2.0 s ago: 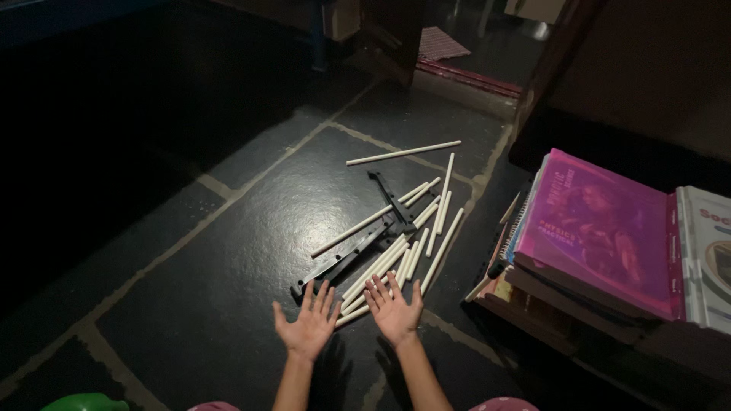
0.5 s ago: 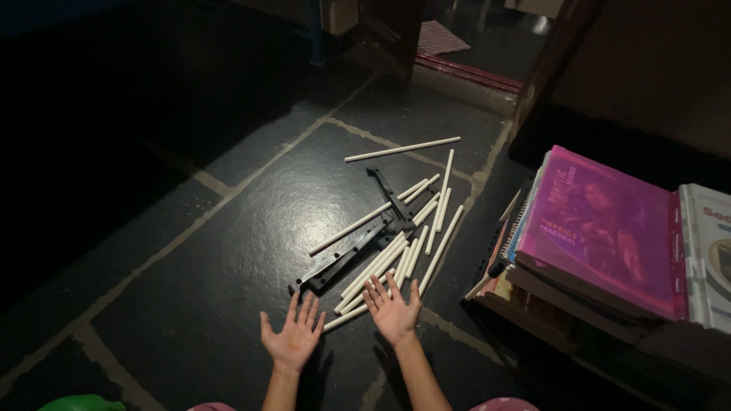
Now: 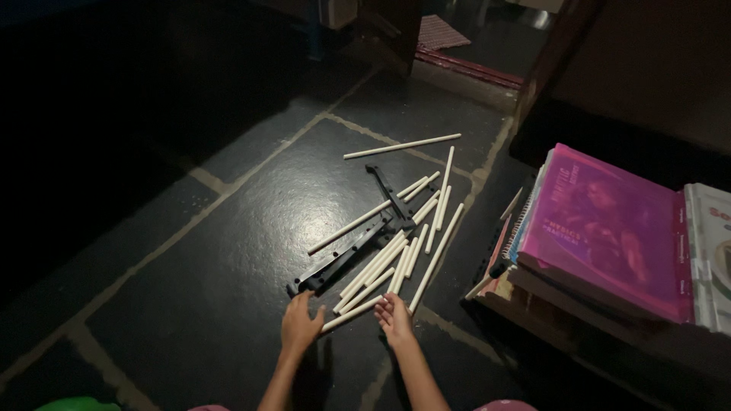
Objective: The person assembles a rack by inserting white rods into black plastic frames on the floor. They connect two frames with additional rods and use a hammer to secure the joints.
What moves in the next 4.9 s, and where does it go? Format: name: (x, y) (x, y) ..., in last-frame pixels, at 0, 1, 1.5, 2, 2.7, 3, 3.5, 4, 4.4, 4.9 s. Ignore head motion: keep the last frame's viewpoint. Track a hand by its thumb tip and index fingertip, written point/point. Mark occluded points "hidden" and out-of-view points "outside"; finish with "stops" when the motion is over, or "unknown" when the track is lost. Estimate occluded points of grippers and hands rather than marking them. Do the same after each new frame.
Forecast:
black plastic frame: (337, 253) (337, 253) (337, 253) (337, 253) (339, 251) (338, 258) (320, 271) (286, 289) (295, 271) (340, 295)
black plastic frame: (349, 257) (347, 258) (351, 262) (367, 277) (376, 265) (375, 265) (372, 271) (395, 266) (404, 267) (386, 262)
short white rod: (352, 314) (354, 309) (393, 297) (419, 302) stops
left hand: (322, 308)/(310, 291) (322, 321)/(325, 288) (320, 329)/(328, 305) (349, 346)/(355, 325) (308, 296)/(298, 268) (302, 292)/(301, 276) (287, 305)/(276, 301) (257, 326)/(249, 324) (272, 307)/(266, 305) (322, 321)/(316, 315)
right hand: (390, 290)/(384, 293) (327, 344)/(329, 319) (370, 306)/(378, 293) (376, 297)/(382, 303) (369, 294)/(365, 299) (365, 295)/(367, 294) (364, 303)/(373, 304) (377, 310)/(394, 305) (386, 310)/(398, 309) (374, 300)/(387, 294)

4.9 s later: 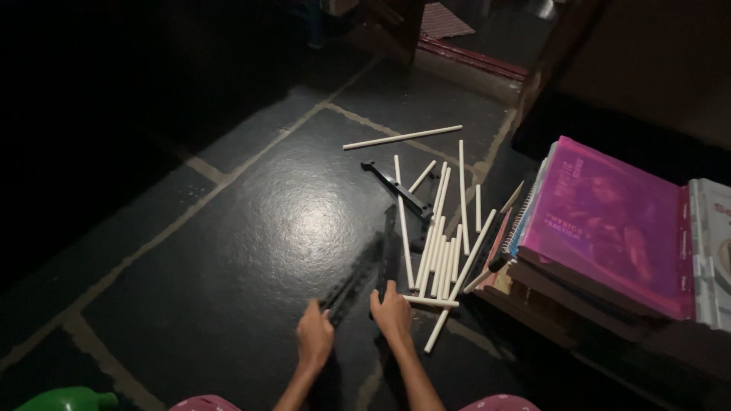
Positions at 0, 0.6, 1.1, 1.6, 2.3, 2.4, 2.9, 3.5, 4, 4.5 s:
black plastic frame: (343, 285) (256, 275) (257, 277) (255, 274) (245, 280) (253, 279) (255, 282) (273, 281) (293, 273) (291, 272)
black plastic frame: (388, 253) (377, 262) (354, 264) stops
long white rod: (404, 223) (404, 223) (404, 223) (404, 223) (401, 222) (400, 222) (389, 237) (398, 219) (400, 237) (387, 222)
left hand: (324, 310)/(318, 304) (260, 321)/(243, 315) (269, 316)/(266, 310) (256, 325)/(246, 314) (266, 322)/(253, 316) (270, 322)/(258, 315) (276, 322)/(263, 315) (291, 329)/(281, 316) (311, 327)/(300, 316) (317, 321)/(306, 312)
right hand: (376, 290)/(388, 285) (365, 309)/(382, 293) (357, 304)/(354, 296) (364, 305)/(372, 288) (400, 284)/(403, 280) (401, 284)/(405, 279) (382, 271)/(374, 267) (328, 304)/(336, 291) (320, 311)/(325, 301) (319, 306)/(326, 299)

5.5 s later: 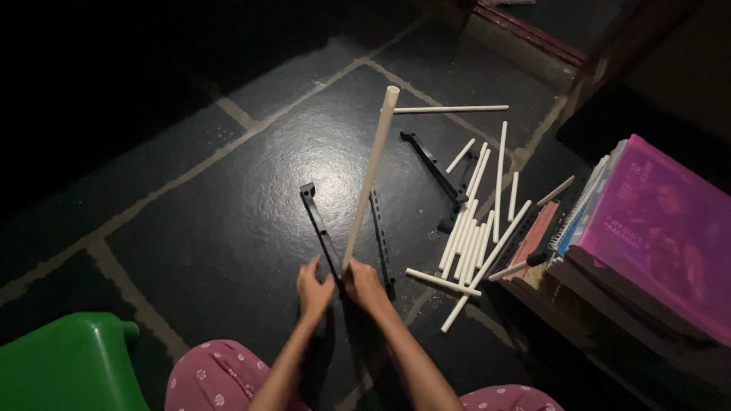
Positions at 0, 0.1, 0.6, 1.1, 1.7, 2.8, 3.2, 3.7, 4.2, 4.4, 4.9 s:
black plastic frame: (321, 233) (317, 227) (323, 235) (322, 222) (321, 219) (327, 223) (327, 235) (323, 235) (337, 235) (332, 241) (325, 268)
long white rod: (370, 179) (367, 184) (392, 207) (346, 228) (349, 225) (334, 213) (300, 217) (207, 280) (280, 202) (245, 190) (220, 195)
long white rod: (487, 266) (487, 266) (487, 266) (487, 266) (487, 266) (486, 264) (500, 241) (498, 227) (468, 217) (450, 219) (487, 227)
short white rod: (444, 282) (444, 282) (444, 282) (444, 282) (444, 282) (444, 282) (454, 247) (453, 232) stops
left hand: (335, 273)/(322, 251) (341, 251)/(328, 223) (388, 219)/(377, 247) (362, 233)/(350, 258) (364, 232)/(353, 256) (353, 220)/(360, 241) (349, 256)/(346, 255) (345, 270)/(341, 269) (309, 273)/(310, 267) (295, 271)/(294, 267) (276, 271)/(272, 273)
right hand: (343, 274)/(344, 266) (345, 276)/(343, 267) (345, 270)/(349, 256) (344, 277)/(345, 270) (343, 274)/(345, 272) (455, 303)/(462, 305) (464, 304)/(471, 303) (456, 291)/(461, 292) (414, 272)/(420, 272) (390, 275)/(392, 272) (399, 261)/(405, 259)

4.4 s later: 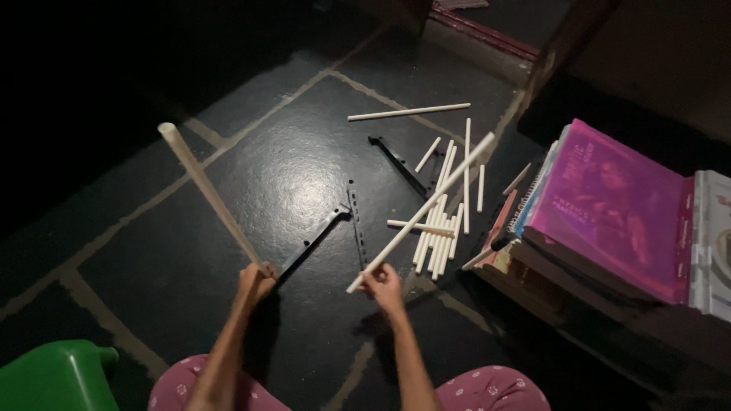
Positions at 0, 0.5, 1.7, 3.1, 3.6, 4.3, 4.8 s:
black plastic frame: (308, 245) (304, 273) stops
long white rod: (217, 203) (192, 210) (199, 218) (181, 223) (185, 223) (194, 227) (212, 229)
long white rod: (420, 213) (453, 217) (352, 162) (358, 174) (359, 172) (345, 158) (360, 161)
long white rod: (437, 199) (437, 199) (437, 199) (437, 195) (435, 205) (439, 208) (447, 217)
short white rod: (420, 227) (420, 227) (420, 227) (420, 227) (422, 231) (395, 247) (387, 250)
left hand: (273, 278)/(273, 274) (255, 280)/(251, 282) (251, 283)/(251, 283) (251, 286)/(253, 285) (252, 289)/(253, 286) (257, 293)/(255, 288) (257, 296)/(261, 293)
right hand: (365, 273)/(368, 269) (374, 259)/(380, 257) (345, 249)/(346, 234) (415, 248)/(423, 247) (409, 262)/(421, 263) (426, 257)/(424, 263) (335, 267)/(334, 266)

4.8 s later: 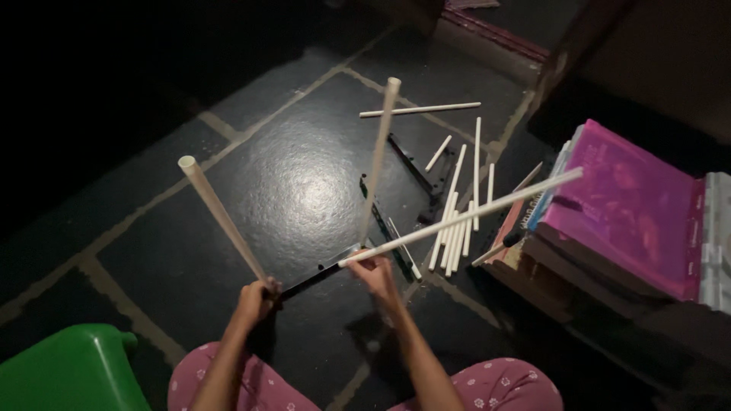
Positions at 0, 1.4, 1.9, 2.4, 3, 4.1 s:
black plastic frame: (320, 273) (319, 275) (317, 277) (322, 275) (310, 270) (231, 245)
long white rod: (230, 227) (248, 230) (248, 233) (242, 232) (236, 242) (327, 300)
long white rod: (378, 162) (381, 156) (381, 164) (384, 171) (359, 157) (334, 204)
long white rod: (461, 218) (349, 190) (320, 197) (323, 204) (309, 201) (327, 252)
left hand: (273, 294)/(277, 291) (269, 303)/(277, 291) (272, 298)/(279, 292) (272, 302)/(278, 295) (265, 299)/(268, 291) (226, 298)/(220, 291)
right hand: (352, 266)/(351, 264) (321, 267)/(326, 264) (323, 270)/(325, 268) (340, 279)/(342, 270) (402, 266)/(412, 259) (403, 260)/(400, 257)

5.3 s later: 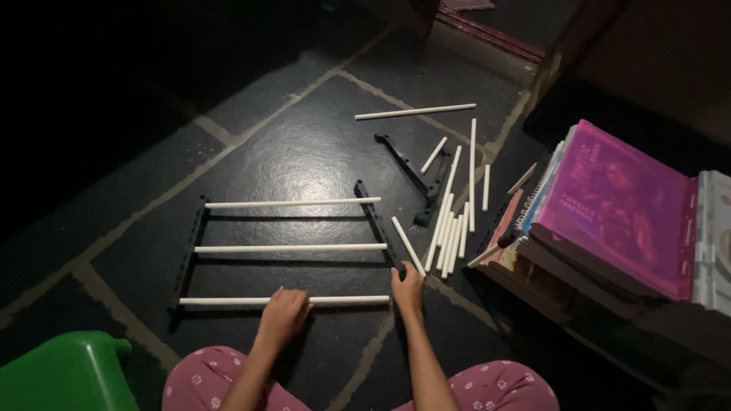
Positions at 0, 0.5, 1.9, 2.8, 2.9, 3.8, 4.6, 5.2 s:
black plastic frame: (191, 253) (178, 255) (175, 258) (174, 260) (174, 259) (178, 260) (179, 258) (173, 271)
long white rod: (286, 300) (275, 289) (276, 293) (273, 294) (273, 294) (270, 299) (270, 297) (271, 306)
long white rod: (292, 203) (273, 200) (268, 202) (268, 203) (268, 202) (272, 202) (272, 199) (266, 207)
long white rod: (291, 248) (275, 244) (272, 246) (271, 246) (270, 246) (274, 247) (274, 246) (273, 254)
left hand: (309, 305)/(305, 297) (301, 290)/(300, 280) (300, 295)/(314, 278) (318, 285)/(318, 279) (321, 271)/(319, 267) (318, 265)/(325, 245) (319, 265)/(324, 247) (321, 274)/(324, 250)
right hand: (394, 267)/(402, 260) (392, 269)/(397, 262) (376, 280)/(390, 264) (374, 277)/(387, 267) (375, 277)/(387, 269) (374, 262)/(380, 258) stops

